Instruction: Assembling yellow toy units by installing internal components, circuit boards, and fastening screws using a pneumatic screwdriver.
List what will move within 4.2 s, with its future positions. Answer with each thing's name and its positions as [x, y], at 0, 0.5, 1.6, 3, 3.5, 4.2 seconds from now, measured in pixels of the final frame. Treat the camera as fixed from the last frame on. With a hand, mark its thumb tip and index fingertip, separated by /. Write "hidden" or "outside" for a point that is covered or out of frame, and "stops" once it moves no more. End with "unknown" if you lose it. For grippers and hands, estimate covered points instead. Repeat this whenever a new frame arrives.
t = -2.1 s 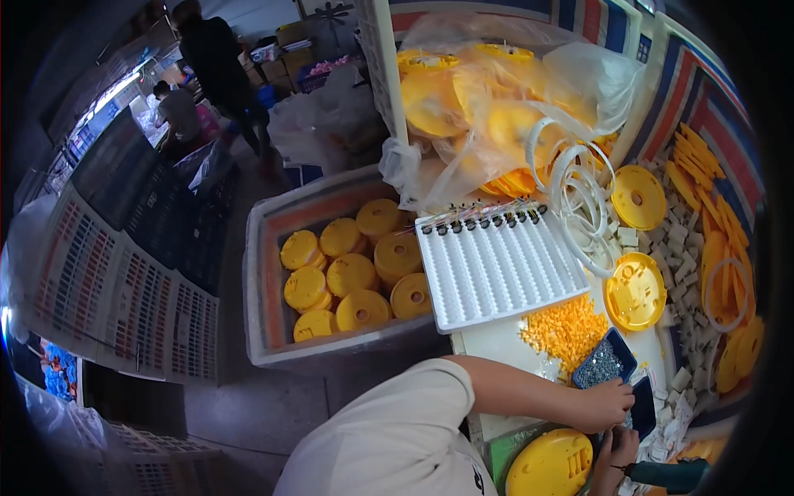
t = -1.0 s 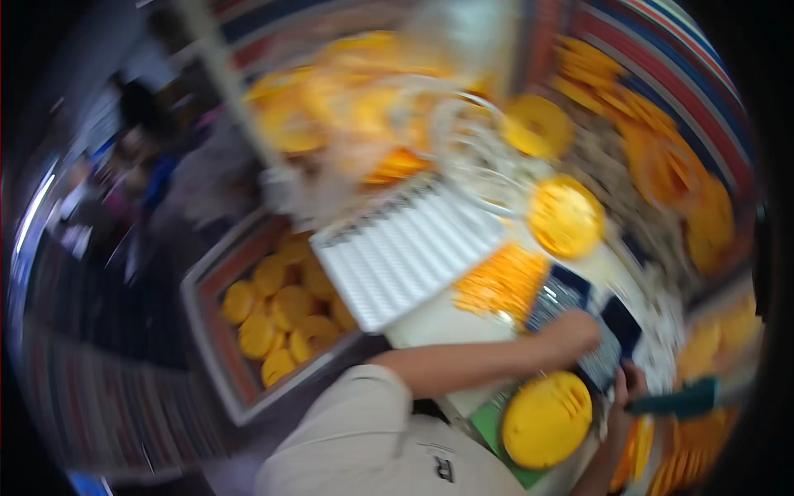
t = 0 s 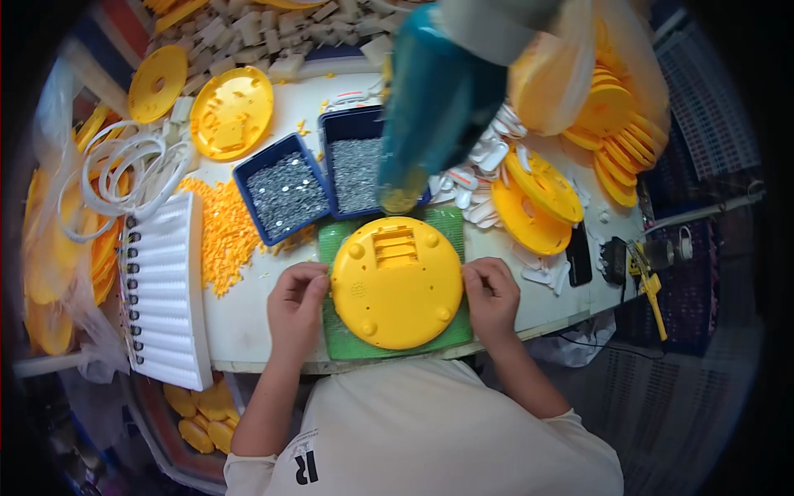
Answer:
teal pneumatic screwdriver: [437, 105] [437, 105] [437, 105] [437, 105] [541, 116] [527, 251]
left hand: [322, 278]/[322, 277] [337, 295]/[335, 281] [354, 173]/[347, 168] [379, 347]/[373, 334] [357, 273]/[339, 243] [376, 274]/[353, 232]
right hand: [468, 271]/[467, 269] [402, 185]/[400, 176] [450, 323]/[452, 317] [451, 236]/[467, 165] [566, 183]/[414, 132] [541, 263]/[439, 226]

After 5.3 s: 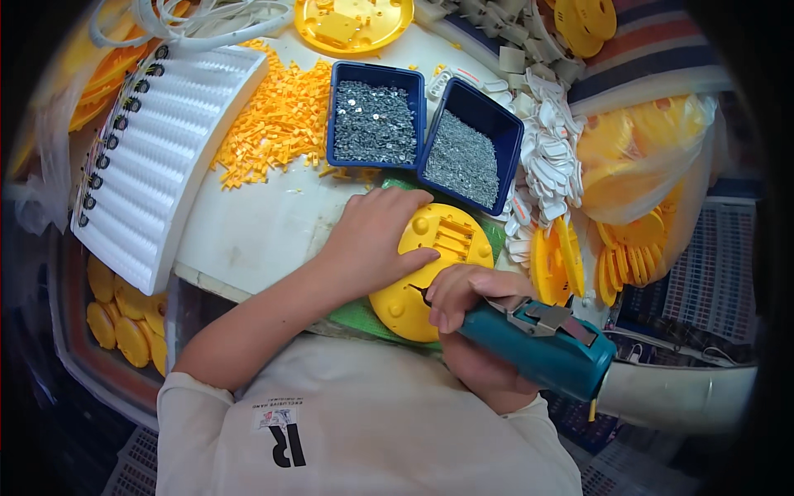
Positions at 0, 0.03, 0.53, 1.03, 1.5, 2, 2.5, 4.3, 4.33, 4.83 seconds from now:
round yellow toy unit: [429, 272] [429, 271] [433, 271] [434, 272] [431, 275] [433, 276] [431, 278] [411, 267] stops
teal pneumatic screwdriver: [536, 343] [540, 342] [525, 344] [596, 317] [544, 269] [566, 274] [549, 214] [549, 316] [546, 318] [528, 290]
left hand: [429, 254]/[425, 200] [429, 254]/[424, 200] [430, 255]/[426, 201] [413, 259]/[400, 207] [408, 265]/[397, 207] [408, 263]/[399, 212] [441, 237]/[436, 199] [474, 306]/[480, 277] stops
right hand: [501, 316]/[478, 294] [498, 313]/[478, 291] [467, 336]/[437, 291] [619, 352]/[546, 233] [565, 292]/[439, 194] [579, 296]/[463, 194] [591, 224]/[492, 161] [598, 344]/[563, 268] [593, 345]/[560, 270] [580, 329]/[539, 258]

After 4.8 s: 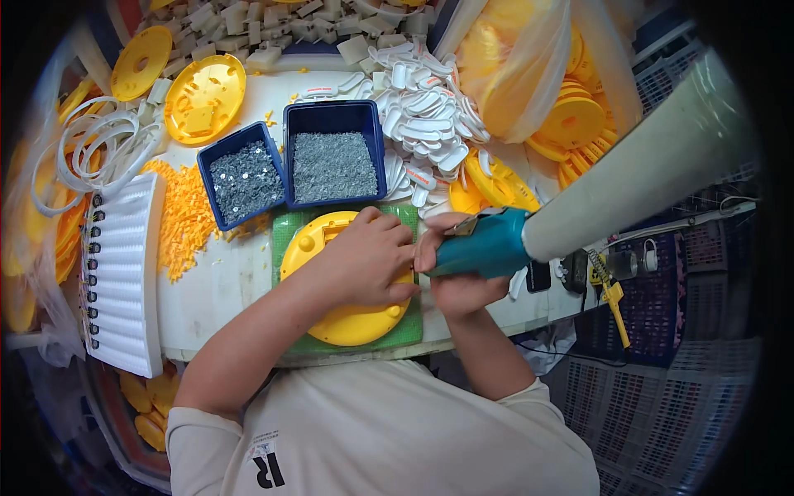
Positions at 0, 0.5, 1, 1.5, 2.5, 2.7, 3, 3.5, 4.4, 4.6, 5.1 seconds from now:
round yellow toy unit: [346, 278] [348, 272] [349, 273] [348, 274] [340, 275] [339, 276] [342, 274] [356, 255] [333, 230] [331, 231] [343, 297]
teal pneumatic screwdriver: [481, 246] [487, 345] [451, 353] [336, 388] [308, 299] [283, 313] [285, 305] [462, 129] [434, 105] stops
left hand: [411, 292]/[406, 261] [384, 333]/[388, 291] [383, 323]/[388, 291] [323, 336]/[334, 297] [325, 333]/[322, 307] [323, 334]/[321, 309] [326, 334]/[324, 308] [357, 314]/[357, 263] [325, 260]/[305, 204] [322, 261]/[313, 209] [324, 352]/[333, 339]
right hand: [520, 261]/[439, 212] [507, 342]/[426, 286] [476, 360]/[411, 303] [402, 376]/[331, 318] [416, 304]/[319, 237] [370, 321]/[302, 260] [372, 312]/[307, 253] [476, 182]/[447, 124] [360, 252]/[366, 200] [355, 254]/[362, 202] [390, 268]/[383, 255]

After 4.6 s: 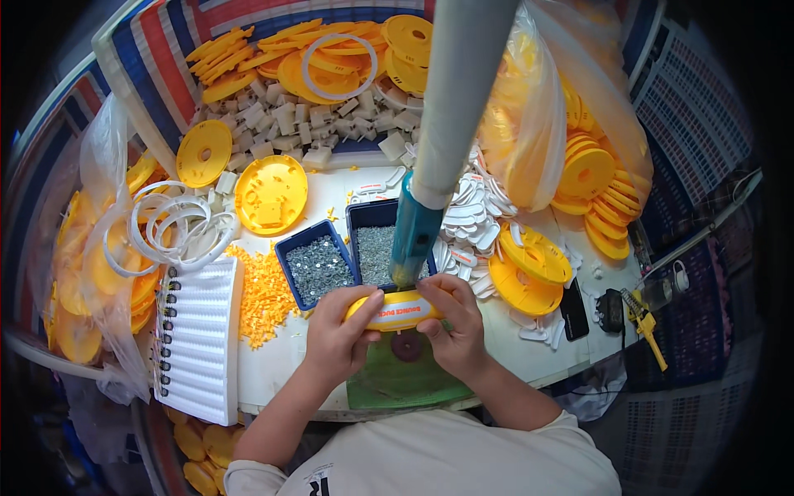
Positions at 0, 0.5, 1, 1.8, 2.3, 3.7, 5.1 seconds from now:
round yellow toy unit: [396, 310] [406, 361] [409, 363] [322, 403] [277, 420] [218, 454] [226, 442]
left hand: [389, 333]/[381, 294] [390, 407]/[398, 395] [391, 408]/[406, 400] [320, 422]/[292, 392] [265, 436]/[237, 409] [237, 446]/[237, 446] [232, 443]/[227, 444]
right hand: [416, 326]/[418, 287] [444, 335]/[437, 326] [425, 345]/[419, 330] [350, 405]/[328, 370] [311, 419]/[289, 374] [320, 409]/[315, 409] [327, 408]/[324, 407]

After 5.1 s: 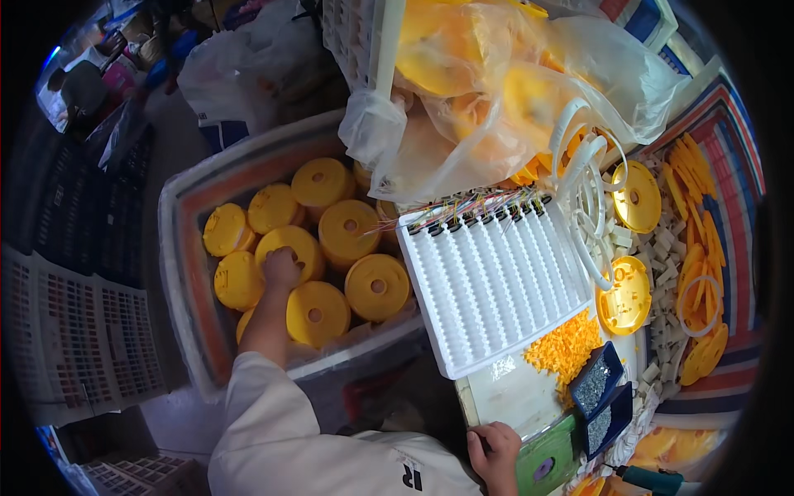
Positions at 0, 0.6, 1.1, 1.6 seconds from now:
open yellow toy shell with components: outside outside outside [595, 126]
left hand: [298, 268]/[291, 260] [322, 214]/[322, 202] [435, 14]/[428, 7] [518, 40]/[524, 54]
right hand: [471, 435]/[473, 433] [472, 435]/[474, 432] [474, 430]/[474, 423] [492, 434]/[489, 424]

